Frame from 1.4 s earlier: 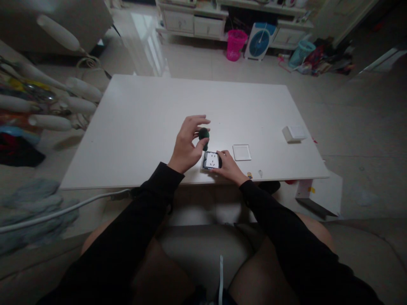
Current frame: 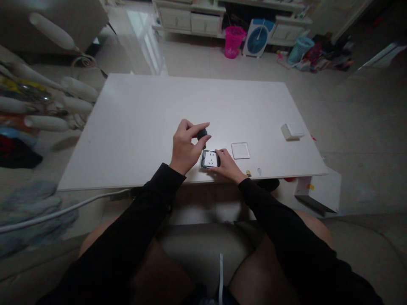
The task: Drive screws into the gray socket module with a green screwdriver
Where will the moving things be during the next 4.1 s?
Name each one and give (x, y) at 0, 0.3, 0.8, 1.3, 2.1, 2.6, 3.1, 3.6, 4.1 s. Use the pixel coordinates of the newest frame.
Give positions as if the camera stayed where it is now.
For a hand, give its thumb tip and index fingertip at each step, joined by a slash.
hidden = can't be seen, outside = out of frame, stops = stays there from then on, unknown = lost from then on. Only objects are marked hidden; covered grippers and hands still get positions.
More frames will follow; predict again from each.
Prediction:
left hand: (206, 136)/(209, 124) (208, 137)/(210, 129) (208, 137)/(206, 129) (214, 142)/(213, 135) (201, 135)/(210, 128) (204, 137)/(211, 132) (204, 137)/(207, 126) (205, 138)/(209, 131) (205, 137)/(207, 132)

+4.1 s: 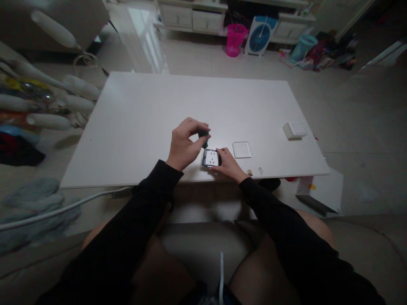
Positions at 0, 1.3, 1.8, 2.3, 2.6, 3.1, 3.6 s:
green-handled screwdriver: (204, 139) (207, 141) (205, 139) (204, 138) (192, 136) (190, 133) (191, 148)
left hand: (207, 135)/(209, 131) (209, 140)/(215, 134) (210, 138)/(211, 132) (206, 135)/(208, 127) (195, 125)/(192, 112) (194, 136)/(197, 129) (190, 150)/(194, 145)
right hand: (210, 168)/(212, 151) (210, 168)/(212, 151) (209, 168)/(212, 151) (210, 168)/(212, 151) (210, 169)/(212, 150) (216, 159)/(219, 146) (236, 156)/(236, 153)

